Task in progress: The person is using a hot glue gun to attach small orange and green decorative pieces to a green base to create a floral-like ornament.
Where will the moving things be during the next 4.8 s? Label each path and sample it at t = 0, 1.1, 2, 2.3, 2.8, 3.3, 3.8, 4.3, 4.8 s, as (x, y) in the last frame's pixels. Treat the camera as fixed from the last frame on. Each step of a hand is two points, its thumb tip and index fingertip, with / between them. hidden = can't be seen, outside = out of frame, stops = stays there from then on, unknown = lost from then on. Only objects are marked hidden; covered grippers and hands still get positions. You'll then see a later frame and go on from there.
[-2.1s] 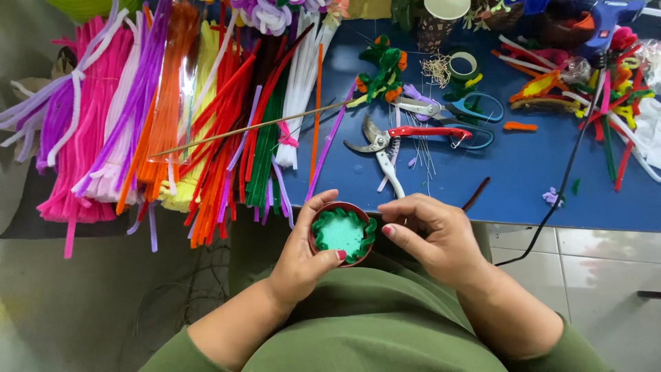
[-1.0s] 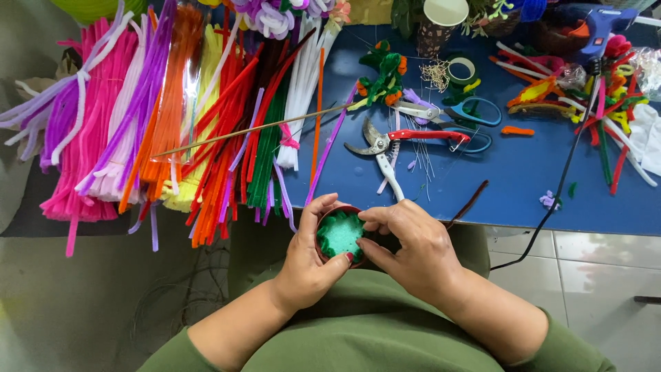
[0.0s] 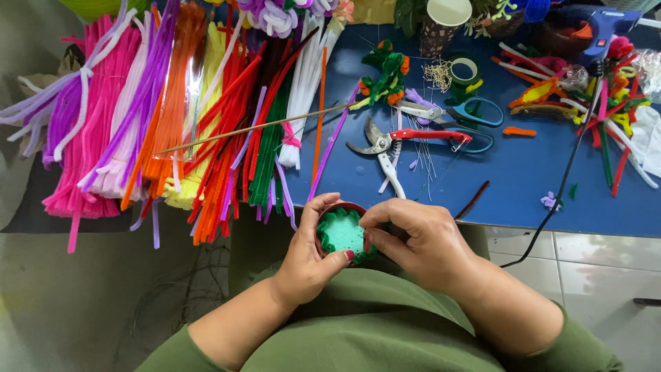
small brown pot with green foam and pipe cleaner trim: (344, 234) (343, 235) (331, 226) (324, 225) (324, 229) (325, 263) (322, 279) (331, 273) (333, 272)
blue hot glue gun: (604, 30) (604, 30) (604, 30) (626, 22) (657, 143) (484, 315) (425, 340) (426, 333) (429, 324)
left hand: (347, 254)/(336, 197) (350, 260)/(346, 200) (331, 248)/(329, 190) (326, 245)/(319, 190) (326, 251)/(318, 190) (326, 281)/(315, 226) (324, 300)/(315, 264) (331, 298)/(323, 260) (332, 296)/(328, 260)
right hand: (367, 232)/(363, 227) (347, 253)/(343, 252) (590, 75)/(619, 77) (598, 38)/(613, 46) (646, 136)/(643, 138) (503, 321)/(488, 276) outside/(454, 293) outside/(444, 290) (453, 362)/(453, 290)

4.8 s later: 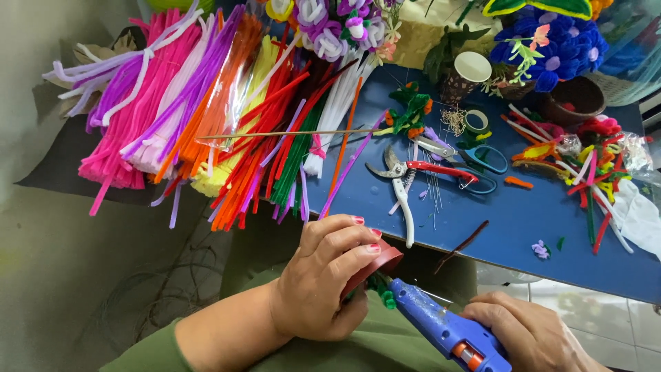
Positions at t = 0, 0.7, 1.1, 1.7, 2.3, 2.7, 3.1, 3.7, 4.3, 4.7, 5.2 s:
blue hot glue gun: (449, 328) (453, 323) (453, 320) (445, 323) (444, 324) (445, 322) (446, 319) (450, 317) (447, 316) stops
left hand: (363, 289)/(372, 252) (363, 286)/(377, 248) (364, 285)/(380, 248) (364, 284)/(378, 243) (365, 282)/(382, 242) stops
right hand: outside/(459, 310) (459, 364)/(470, 305) (458, 359)/(472, 306) (456, 350)/(452, 292) (450, 339)/(456, 305) (444, 350)/(460, 306) (457, 338)/(463, 305) (467, 323)/(467, 301) (467, 318)/(465, 300) (464, 320)/(462, 301) (456, 322)/(454, 304)

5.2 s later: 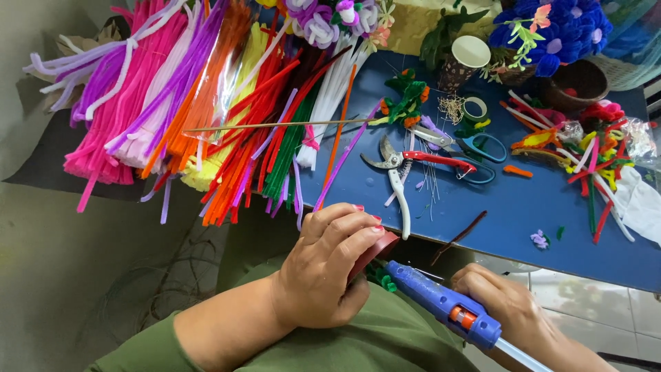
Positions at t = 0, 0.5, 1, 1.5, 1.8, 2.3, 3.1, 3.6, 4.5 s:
small brown pot with green foam and pipe cleaner trim: (372, 254) (370, 254) (370, 253) (360, 238) (346, 225) (338, 221) (338, 214) (350, 208) (345, 226)
blue hot glue gun: (444, 304) (441, 303) (438, 303) (468, 285) (591, 200) (649, 110) (608, 82) (597, 89) (597, 89)
left hand: (360, 277)/(377, 233) (362, 275)/(376, 230) (360, 274)/(375, 229) (353, 258)/(357, 205) (344, 243)/(344, 193) (342, 236)/(335, 190) (342, 228)/(337, 185) (355, 223)/(344, 177) (347, 246)/(339, 195)
right hand: (453, 314)/(451, 296) (459, 303)/(453, 297) (449, 315)/(448, 297) (457, 310)/(459, 281) (596, 226)/(540, 218) (627, 117)/(615, 122) (604, 83)/(606, 101) (620, 108)/(611, 112) (381, 225)/(375, 218)

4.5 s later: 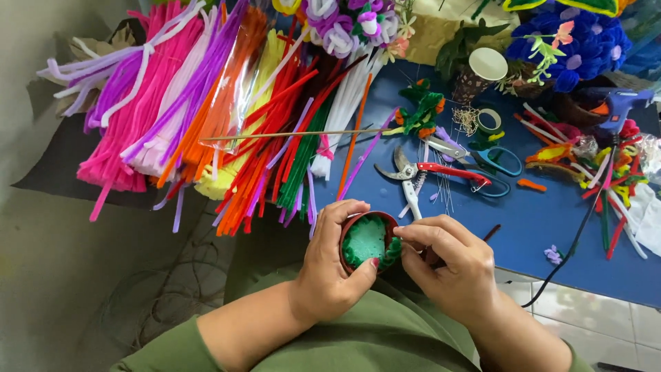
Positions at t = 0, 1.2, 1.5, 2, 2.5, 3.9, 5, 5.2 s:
small brown pot with green foam and pipe cleaner trim: (369, 242) (372, 248) (372, 246) (369, 243) (370, 244) (396, 312) (396, 311) (393, 294)
left hand: (370, 262)/(363, 210) (374, 268)/(368, 214) (374, 266)/(369, 212) (371, 260)/(363, 206) (366, 253)/(369, 211) (390, 315)/(405, 274) (389, 335)/(415, 283) (389, 313)/(406, 261)
right hand: (405, 242)/(400, 234) (390, 253)/(397, 238) (394, 247)/(397, 237) (384, 263)/(393, 238) (381, 264)/(391, 239) (429, 345)/(403, 335) (423, 333)/(413, 330) (442, 321)/(419, 309)

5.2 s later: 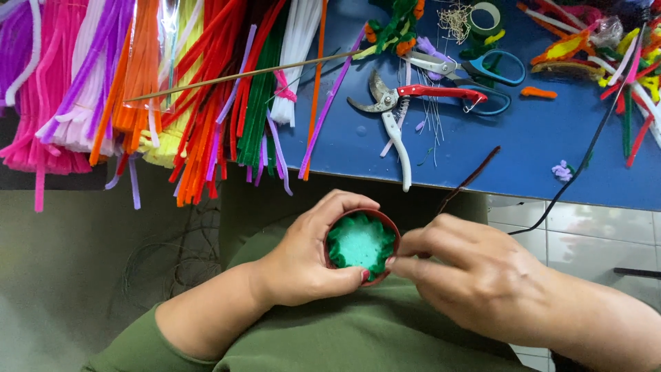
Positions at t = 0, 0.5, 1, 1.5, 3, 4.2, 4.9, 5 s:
small brown pot with green foam and pipe cleaner trim: (362, 247) (359, 233) (350, 214) (350, 214) (351, 204) (367, 217) stops
left hand: (360, 268)/(376, 208) (363, 252)/(366, 191) (359, 232)/(355, 174) (361, 233)/(359, 179) (329, 212)/(350, 167) (356, 251)/(368, 178) stops
right hand: (413, 273)/(387, 263) (388, 238)/(392, 211) (380, 210)/(375, 184) (369, 189)/(374, 185) (373, 214)/(369, 172) (358, 228)/(346, 234) (371, 240)/(354, 237) (370, 241)/(354, 238)

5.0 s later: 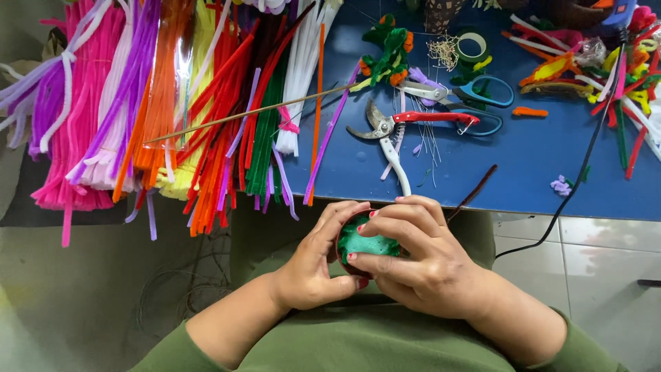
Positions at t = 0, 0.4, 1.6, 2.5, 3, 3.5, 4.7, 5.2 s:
small brown pot with green foam and pipe cleaner trim: (368, 242) (369, 242) (363, 239) (363, 238) (358, 237) (354, 227) (356, 223) (358, 222)
left hand: (361, 276)/(369, 206) (367, 279)/(367, 208) (370, 272)/(359, 206) (363, 272)/(360, 206) (371, 272)/(352, 204) (367, 263)/(345, 195) (371, 258)/(351, 192) (373, 257)/(352, 191)
right hand: (369, 265)/(354, 262) (364, 267)/(351, 264) (356, 245)/(355, 263) (364, 258)/(348, 255) (386, 243)/(370, 247) (367, 245)/(357, 251) (363, 199)/(359, 194) (370, 201)/(358, 194)

